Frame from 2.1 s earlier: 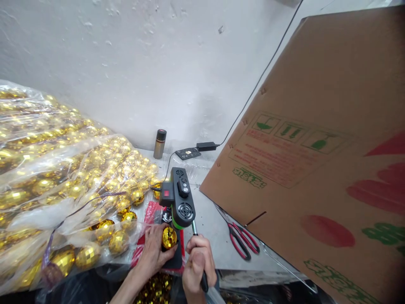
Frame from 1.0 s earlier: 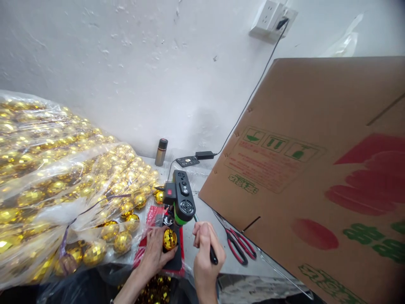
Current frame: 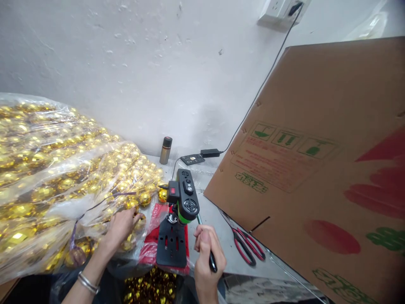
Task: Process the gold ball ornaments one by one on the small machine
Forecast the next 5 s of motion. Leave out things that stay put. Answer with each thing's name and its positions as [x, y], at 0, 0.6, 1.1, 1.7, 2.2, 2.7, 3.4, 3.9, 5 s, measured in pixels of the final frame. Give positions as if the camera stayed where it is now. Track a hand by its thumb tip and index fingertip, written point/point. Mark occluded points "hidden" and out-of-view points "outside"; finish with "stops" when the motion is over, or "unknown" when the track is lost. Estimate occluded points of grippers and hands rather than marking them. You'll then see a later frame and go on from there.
gold faceted ball ornament: [137, 220] [146, 213] [161, 237] [173, 235] [174, 235] [174, 237] [174, 237] [174, 237] [177, 265]
drill press lever with black grip: [208, 250] [210, 251] [211, 249] [211, 250] [208, 254] [205, 259] [204, 256] [204, 257] [207, 251]
left hand: [136, 213]/[133, 217] [149, 217]/[146, 204] [162, 238]/[159, 232] [171, 244]/[169, 228] [174, 245]/[172, 232] [172, 248]/[172, 232] [174, 248]/[173, 231] [174, 247]/[173, 231] [146, 197]/[146, 198]
right hand: [203, 232]/[192, 244] [204, 232]/[194, 248] [204, 230]/[194, 246] [204, 231]/[193, 243] [201, 241]/[190, 251] [200, 247]/[189, 258] [202, 245]/[191, 258] [199, 249]/[188, 259] [201, 235]/[190, 248]

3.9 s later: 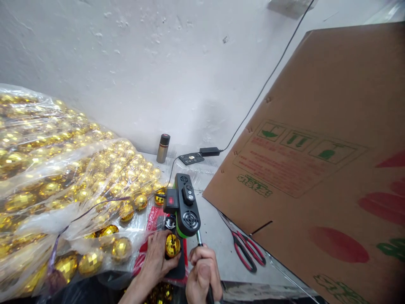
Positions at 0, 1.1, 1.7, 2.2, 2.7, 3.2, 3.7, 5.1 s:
gold faceted ball ornament: [171, 246] [175, 286] hidden hidden hidden hidden hidden hidden
gold faceted ball ornament: [140, 203] [140, 200] [145, 200] [156, 246] [168, 245] [171, 246] stops
drill press lever with black grip: [206, 274] [209, 268] [215, 266] [217, 266] [216, 268] [212, 272] [207, 275] [199, 274]
left hand: [172, 253]/[171, 236] [141, 200]/[142, 201] [148, 193]/[146, 192] [159, 250]/[155, 234] [167, 251]/[164, 234] [170, 254]/[171, 234] [170, 255]/[171, 235] [172, 253]/[172, 233]
right hand: [200, 264]/[187, 275] [202, 250]/[190, 265] [207, 244]/[195, 263] [209, 240]/[198, 263] [208, 244]/[197, 263] [204, 255]/[192, 268] [202, 263]/[188, 274] [198, 264]/[185, 271]

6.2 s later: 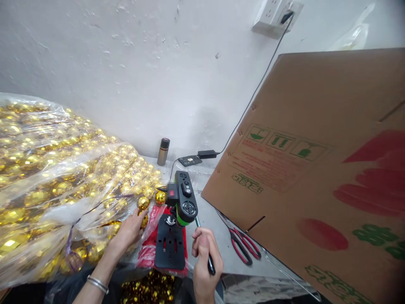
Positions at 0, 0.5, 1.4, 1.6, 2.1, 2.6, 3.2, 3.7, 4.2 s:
gold faceted ball ornament: [139, 220] [146, 220] [169, 240] [171, 240] [172, 240] [172, 241] [172, 241] [174, 263] hidden
drill press lever with black grip: [206, 252] [212, 244] [212, 248] [212, 249] [204, 260] [203, 260] [195, 260] [211, 250] [205, 254]
left hand: [135, 227]/[145, 213] [149, 219]/[145, 212] [168, 247]/[169, 235] [171, 245]/[170, 235] [173, 248]/[171, 237] [173, 248]/[171, 237] [174, 248]/[171, 237] [171, 277]/[169, 246] [144, 206]/[144, 197]
right hand: [201, 235]/[190, 246] [205, 225]/[194, 241] [204, 229]/[194, 242] [204, 230]/[194, 243] [199, 250]/[186, 259] [199, 249]/[186, 259] [194, 252]/[183, 260] [204, 232]/[194, 246] [199, 239]/[189, 251]

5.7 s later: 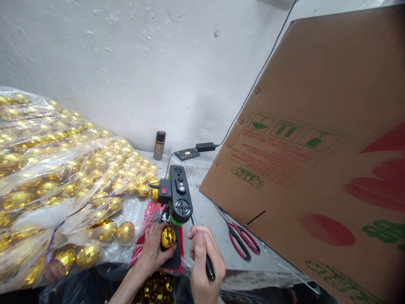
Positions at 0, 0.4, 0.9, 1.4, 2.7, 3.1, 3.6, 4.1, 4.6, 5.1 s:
gold faceted ball ornament: [155, 194] [155, 194] [155, 194] [155, 194] hidden [156, 237] [164, 237] [154, 227] [165, 235] [167, 236]
drill press lever with black grip: [204, 254] [198, 260] [197, 259] [196, 257] [200, 256] [205, 250] [204, 254] stops
right hand: [196, 235]/[184, 246] [192, 247]/[181, 260] [192, 248]/[181, 258] [191, 247]/[179, 257] [195, 240]/[181, 257] [199, 227]/[185, 243] [199, 233]/[186, 249] stops

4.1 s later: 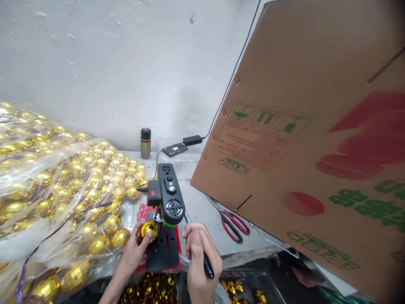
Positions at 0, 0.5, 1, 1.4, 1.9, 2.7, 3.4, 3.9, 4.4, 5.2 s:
gold faceted ball ornament: [149, 231] [161, 237] [163, 237] [163, 238] [164, 238] [164, 238] [162, 255] hidden hidden hidden
gold faceted ball ornament: [120, 239] [120, 239] [120, 239] [120, 239] [120, 239] [120, 239] [120, 239] [123, 241] [130, 228] [160, 238]
drill press lever with black grip: [202, 252] [202, 251] [203, 253] [202, 255] [196, 258] [195, 258] [204, 246] [200, 253] [202, 251] [202, 250]
left hand: [150, 229]/[146, 223] [162, 243]/[158, 227] [162, 246]/[160, 229] [162, 246]/[162, 229] [162, 248]/[163, 231] [164, 247]/[165, 228] [163, 260]/[162, 236] [124, 240]/[129, 233] [135, 229]/[130, 216] [160, 244]/[159, 227]
right hand: [193, 231]/[180, 249] [192, 231]/[180, 247] [194, 233]/[179, 249] [194, 235]/[180, 255] [192, 247]/[180, 264] [191, 249]/[179, 261] [193, 224]/[183, 243] [191, 235]/[183, 255] [192, 231]/[182, 250] [193, 230]/[183, 250]

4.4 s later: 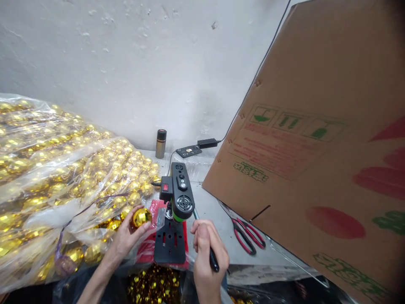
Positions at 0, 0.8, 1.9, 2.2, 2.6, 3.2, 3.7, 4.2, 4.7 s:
gold faceted ball ornament: [142, 219] [168, 233] [169, 232] [171, 234] [172, 236] [172, 235] [172, 234] [172, 242] hidden
drill press lever with black grip: [208, 247] [208, 246] [209, 246] [208, 251] [202, 257] [201, 256] [198, 257] [209, 246] [203, 253]
left hand: [145, 220]/[142, 208] [168, 239]/[168, 223] [169, 239]/[170, 226] [172, 242]/[170, 229] [171, 245]/[171, 230] [172, 244]/[172, 229] [172, 244]/[173, 227] [173, 257]/[173, 232] [137, 218]/[142, 210]
right hand: [199, 227]/[188, 243] [200, 226]/[190, 243] [199, 228]/[189, 242] [198, 234]/[188, 246] [197, 246]/[185, 256] [197, 246]/[185, 257] [194, 247]/[184, 258] [201, 226]/[191, 244] [197, 236]/[189, 254]

